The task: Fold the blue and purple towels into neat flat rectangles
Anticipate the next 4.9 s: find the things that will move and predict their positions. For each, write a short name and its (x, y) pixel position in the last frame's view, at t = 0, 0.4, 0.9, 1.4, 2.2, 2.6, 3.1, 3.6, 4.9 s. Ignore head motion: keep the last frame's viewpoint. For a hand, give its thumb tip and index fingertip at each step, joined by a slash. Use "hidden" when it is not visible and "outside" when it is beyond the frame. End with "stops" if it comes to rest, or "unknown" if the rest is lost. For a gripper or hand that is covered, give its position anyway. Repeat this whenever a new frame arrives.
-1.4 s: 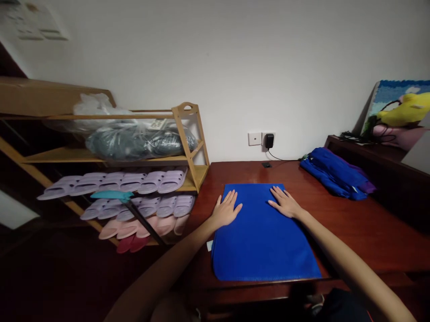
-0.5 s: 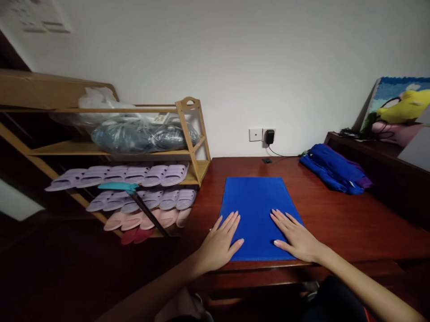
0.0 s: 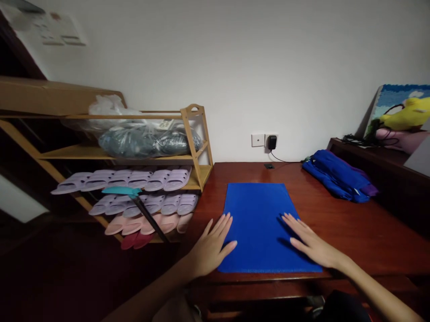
blue towel: (261, 222) (261, 221) (250, 211) (251, 211) (248, 209) (240, 198) (235, 185) hidden (235, 178)
blue towel: (341, 169) (341, 169) (341, 169) (341, 169) (341, 169) (341, 169) (341, 169) (341, 169) (331, 165)
left hand: (235, 240)/(236, 216) (243, 206)/(239, 194) (233, 200)/(230, 190) (204, 226)/(205, 210) (236, 212)/(231, 199) (229, 200)/(224, 189) (224, 186)/(221, 179) unknown
right hand: (289, 238)/(282, 214) (275, 203)/(277, 191) unknown

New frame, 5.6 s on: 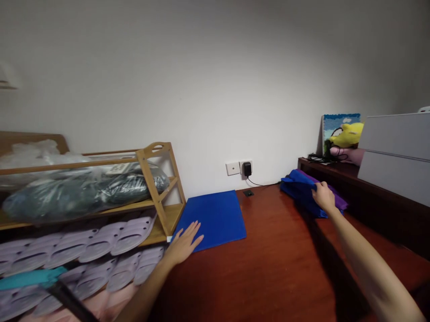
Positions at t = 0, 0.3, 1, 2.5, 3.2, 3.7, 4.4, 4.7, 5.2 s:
blue towel: (304, 191) (294, 191) (263, 244) (254, 278) (259, 306) (261, 307) (263, 316) stops
left hand: (202, 238)/(202, 224) (209, 238)/(214, 224) (232, 278)/(235, 254) outside outside outside (182, 305)/(194, 303) (183, 311)/(194, 286) (180, 318)/(190, 291)
right hand: (313, 188)/(314, 185) (287, 184)/(285, 181) (287, 232)/(281, 230) (318, 291)/(315, 294) outside/(309, 317) (268, 245)/(264, 235) (321, 309)/(307, 285) (250, 300)/(250, 300) outside/(189, 321)

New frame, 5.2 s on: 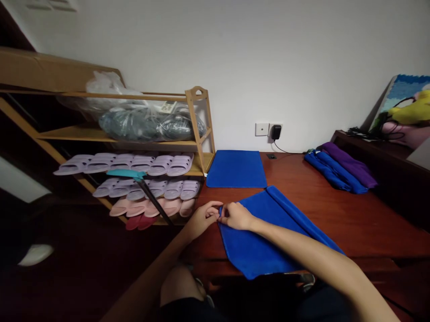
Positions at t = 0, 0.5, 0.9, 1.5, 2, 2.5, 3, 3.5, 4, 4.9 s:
blue towel: (269, 234) (271, 239) (267, 237) (270, 235) (278, 227) (278, 229) (273, 227) (267, 216) (263, 217) (263, 217)
left hand: (218, 216)/(223, 205) (223, 215)/(225, 205) (228, 214)/(229, 204) (222, 209)/(220, 201) (220, 195)/(215, 199) (211, 189)/(209, 190) (202, 180)/(201, 181) (199, 175)/(198, 176) (211, 186)/(212, 178) (215, 191)/(213, 180)
right hand: (219, 220)/(222, 220) (227, 214)/(230, 214) (246, 207)/(249, 207) (267, 197)/(272, 200) (323, 185)/(322, 187) (346, 191)/(346, 192) (353, 182)/(353, 183) (340, 179)/(339, 179) (316, 186)/(316, 181) (362, 241)/(358, 225)

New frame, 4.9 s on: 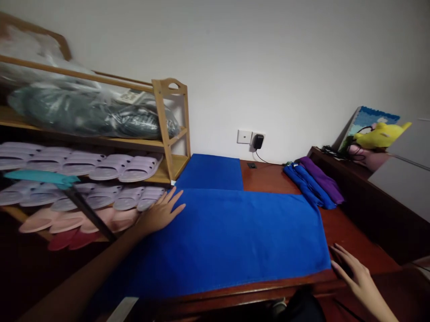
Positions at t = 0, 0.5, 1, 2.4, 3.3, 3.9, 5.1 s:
left hand: (183, 205)/(181, 191) (183, 205)/(182, 192) (183, 205)/(182, 192) (164, 276)/(182, 243) (180, 231)/(187, 209) (192, 201)/(188, 189) (247, 191)/(247, 190)
right hand: (334, 263)/(330, 245) (321, 251)/(325, 252) (332, 243)/(327, 242) (348, 261)/(351, 257) (310, 221)/(307, 210) (296, 206)/(296, 199) (262, 296)/(244, 300)

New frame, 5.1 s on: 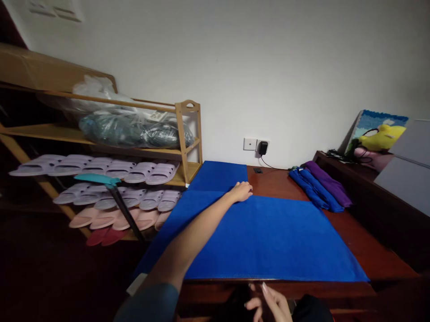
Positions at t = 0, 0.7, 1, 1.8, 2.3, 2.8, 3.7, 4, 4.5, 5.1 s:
blue towel: (248, 233) (248, 233) (248, 233) (249, 233) (250, 232) (252, 233) (290, 222) (296, 205) (296, 177) (262, 230)
left hand: (252, 193)/(252, 192) (253, 195)/(253, 194) (252, 195)/(252, 194) (253, 196)/(251, 196) (254, 193)/(252, 193) (259, 182)/(260, 181) (257, 168)/(258, 165) (253, 154)/(250, 150) (233, 124)/(229, 120) (221, 173)/(218, 171)
right hand: (264, 283)/(249, 290) (308, 215)/(307, 208) (308, 207)/(311, 204) (275, 276)/(269, 252) (264, 285)/(258, 268) (292, 283)/(289, 268) (366, 206)/(369, 201) (379, 180)/(382, 177) unknown

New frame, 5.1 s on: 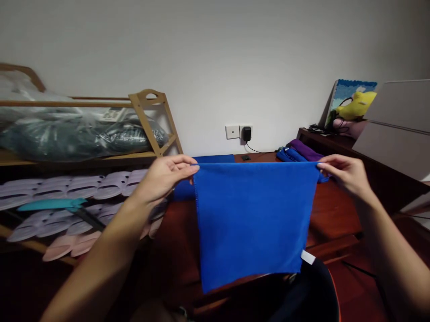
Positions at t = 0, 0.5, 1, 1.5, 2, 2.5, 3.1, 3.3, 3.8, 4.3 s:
blue towel: (255, 221) (250, 228) (249, 227) stops
left hand: (202, 170)/(199, 168) (215, 178)/(212, 179) (218, 181)/(221, 174) (237, 187)/(234, 178) (228, 211)/(234, 196) (208, 276)/(223, 258) (198, 276)/(217, 265) (200, 267)/(214, 259) (207, 270)/(216, 267) (213, 274)/(225, 274)
right hand: (319, 165)/(318, 164) (272, 172)/(275, 175) (260, 174)/(260, 172) (249, 184)/(248, 175) (263, 187)/(260, 176) (299, 262)/(288, 245) (304, 258)/(295, 249) (303, 254)/(297, 252) (303, 257)/(299, 255) (314, 250)/(309, 249)

